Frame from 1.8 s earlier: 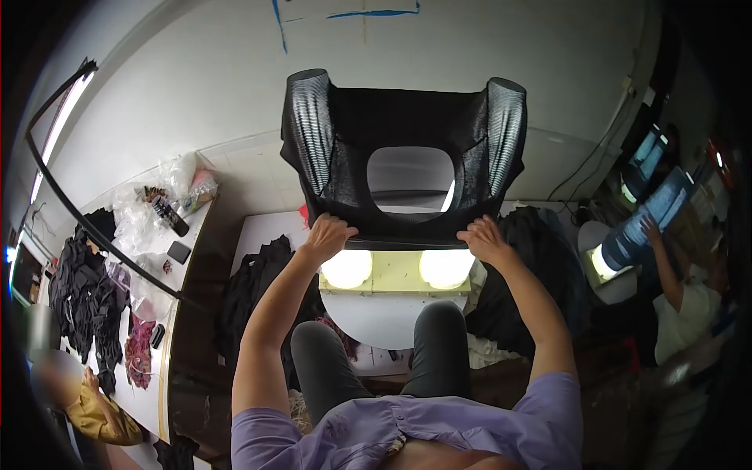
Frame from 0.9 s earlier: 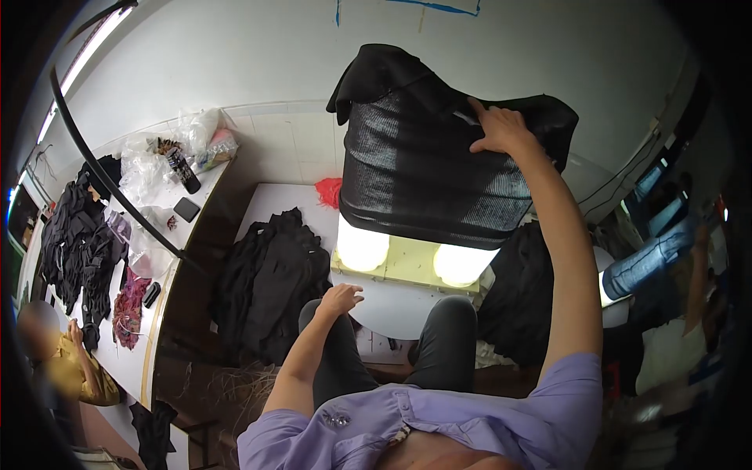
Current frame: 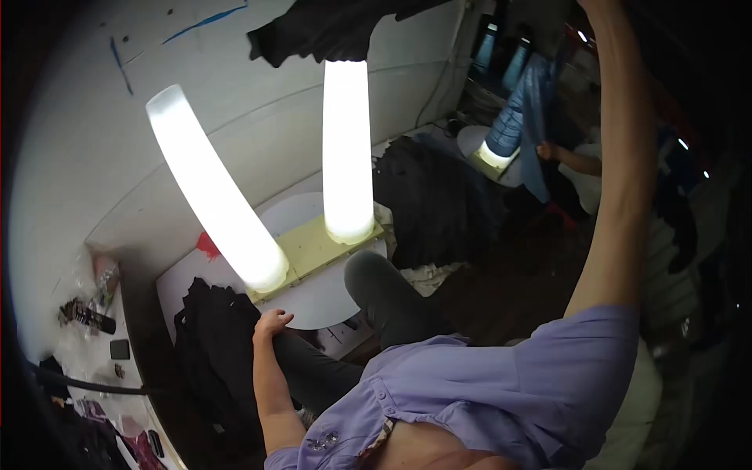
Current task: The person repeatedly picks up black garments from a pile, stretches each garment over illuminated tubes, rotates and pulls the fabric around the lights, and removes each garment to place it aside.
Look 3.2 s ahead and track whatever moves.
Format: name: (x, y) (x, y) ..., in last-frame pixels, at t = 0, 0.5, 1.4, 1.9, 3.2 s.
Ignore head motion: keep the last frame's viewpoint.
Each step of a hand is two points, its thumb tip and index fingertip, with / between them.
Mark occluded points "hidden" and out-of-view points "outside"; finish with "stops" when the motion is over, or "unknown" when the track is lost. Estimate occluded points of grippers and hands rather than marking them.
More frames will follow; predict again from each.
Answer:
black knit short-sleeved top: (335, 26) (724, 265) hidden hidden hidden
black knit short-sleeved top: (217, 347) (217, 347) (217, 347) (202, 353) (137, 337)
left hand: (290, 317)/(282, 314) (294, 319)/(284, 312) (246, 361)/(246, 359) (261, 395)/(264, 396) (121, 333)/(111, 320)

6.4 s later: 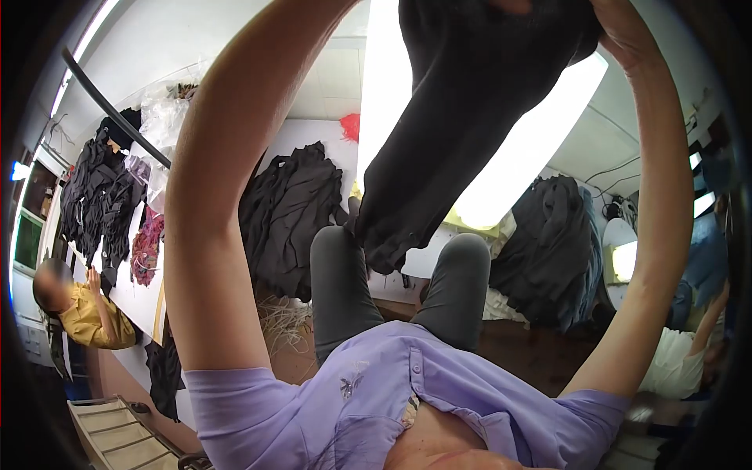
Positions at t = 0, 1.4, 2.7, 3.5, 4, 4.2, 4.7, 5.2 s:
black knit short-sleeved top: hidden (445, 66) (479, 63) (477, 52) (470, 85) (467, 86) (465, 91) (468, 92)

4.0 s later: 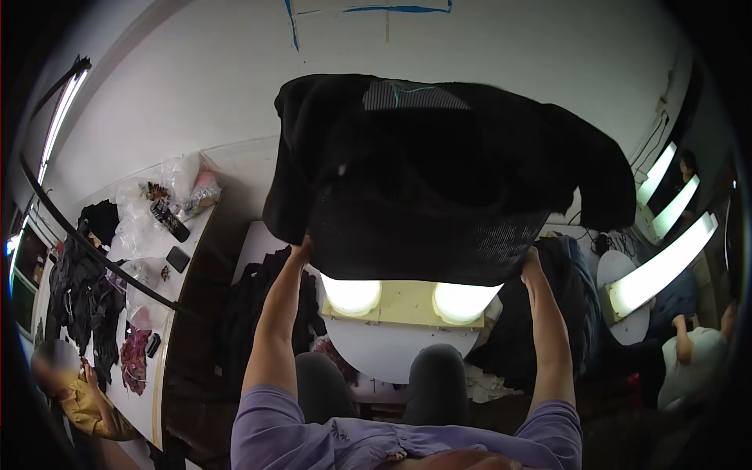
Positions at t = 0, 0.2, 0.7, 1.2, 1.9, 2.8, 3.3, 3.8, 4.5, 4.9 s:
black knit short-sleeved top: (429, 176) (425, 178) (423, 188) (428, 184) (419, 201) (424, 189) (421, 177) (419, 176) (408, 188) (424, 184)
left hand: (309, 225)/(316, 225) (318, 236)/(320, 238) (316, 251)/(311, 248) (324, 246)/(321, 242) (302, 194)/(272, 169) (268, 120)/(265, 116) (389, 282)/(389, 281) (311, 284)/(312, 281) (358, 290)/(357, 289) (433, 305)/(426, 300)
right hand: (517, 242)/(509, 239) (511, 254)/(505, 251) (515, 261)/(510, 268) (513, 282)/(507, 285) (581, 156)/(601, 124) (577, 127)/(571, 128) (500, 295)/(497, 293) (477, 289)/(472, 292) (489, 299)/(486, 298) (446, 277)/(446, 279)

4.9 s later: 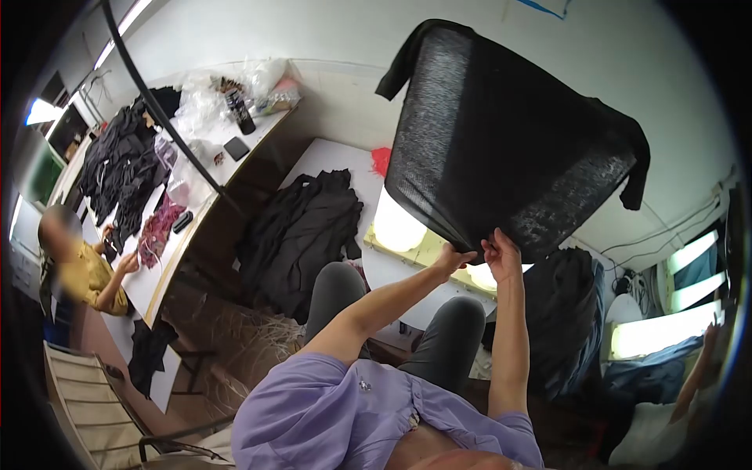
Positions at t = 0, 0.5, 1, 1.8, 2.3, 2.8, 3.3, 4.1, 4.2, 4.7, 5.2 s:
black knit short-sleeved top: (505, 147) (504, 147) (510, 149) (506, 147) (517, 154) (510, 152) (520, 148) (507, 164) (505, 167) (498, 168) (497, 171)
left hand: (476, 254)/(470, 250) (474, 261)/(472, 259) (448, 198)/(441, 191) (401, 115)/(396, 111) (410, 112)/(407, 107) (385, 76)/(377, 79) (446, 110)/(444, 92) (426, 157)/(414, 157) (420, 162)/(407, 163) (406, 184)/(392, 183) (401, 188)/(389, 186)
right hand: (499, 230)/(497, 233) (521, 252)/(519, 253) (488, 257)/(491, 256) (583, 221)/(588, 216) (606, 210)/(614, 205) (623, 201)/(627, 199) (600, 189)/(612, 174) (562, 237)/(567, 236) (555, 245)/(560, 241) (542, 263)/(545, 258) (539, 266)/(541, 261)

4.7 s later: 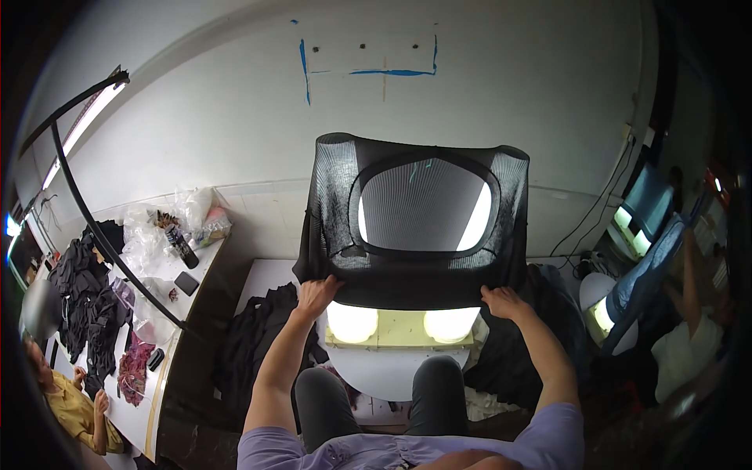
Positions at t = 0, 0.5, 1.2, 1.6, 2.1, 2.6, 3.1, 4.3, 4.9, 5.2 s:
black knit short-sleeved top: (414, 241) (414, 243) (413, 258) (409, 262) (406, 257) (416, 243) (418, 224) (406, 257) (423, 270) (440, 277)
twin-tube inspection lamp on a turntable: (401, 327) (401, 327) (401, 327) (401, 327) (401, 327) (401, 327) (401, 327) (401, 327) (423, 337) (433, 339)
left hand: (341, 284)/(329, 288) (338, 289)/(328, 290) (338, 289)/(327, 292) (339, 288)/(328, 292) (341, 288)/(330, 292) (348, 276)/(336, 280) (376, 199)/(345, 172) (397, 286)/(386, 284) (479, 248)/(471, 239) (470, 244)/(478, 243)
right hand: (486, 300)/(487, 294) (485, 303)/(485, 298) (480, 301)/(481, 295) (478, 303)/(479, 296) (474, 301)/(477, 298) (476, 282)/(481, 280) (483, 201)/(504, 180) (427, 289)/(428, 290) (431, 300)/(432, 296) (498, 298)/(518, 286)

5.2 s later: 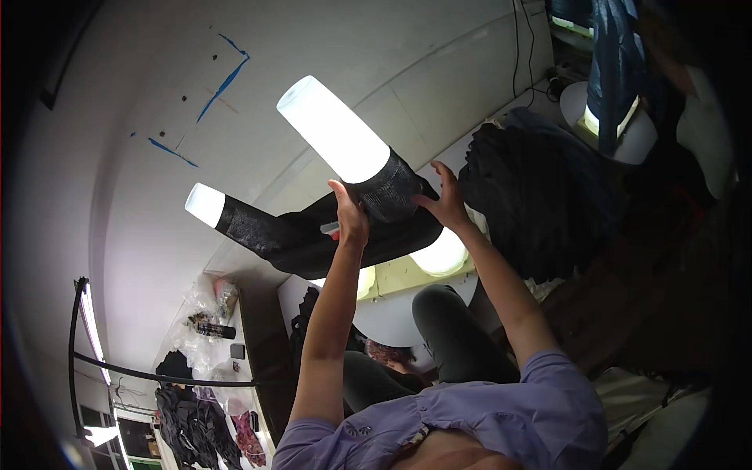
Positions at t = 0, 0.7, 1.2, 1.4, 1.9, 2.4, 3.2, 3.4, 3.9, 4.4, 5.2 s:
black knit short-sleeved top: (329, 229) (333, 233) (334, 232) (337, 238) (316, 267) (294, 292) (312, 291) (308, 297) (311, 272) (307, 256) (270, 242)
twin-tube inspection lamp on a turntable: (397, 274) (401, 275) (392, 278) (387, 278) (364, 298) (334, 330) (346, 329) (335, 330) (322, 315) (320, 310) (327, 302)
left hand: (327, 184)/(352, 168) (345, 184)/(361, 176) (357, 223)/(358, 235) (337, 267)/(324, 272) (377, 294)/(365, 288) (309, 320)/(273, 302) (333, 326)/(300, 304) (348, 331)/(311, 308) (369, 310)/(346, 285) (255, 268)/(245, 264) (163, 256)/(161, 259)
right hand: (413, 201)/(429, 171) (416, 256)/(436, 229) (416, 247)/(435, 219) (417, 225)/(431, 199) (348, 246)/(339, 233) (306, 310)/(293, 262) (328, 315)/(315, 269) (305, 309)/(301, 257) (323, 245)/(335, 183) (352, 173)/(349, 138) (321, 57)/(331, 50)

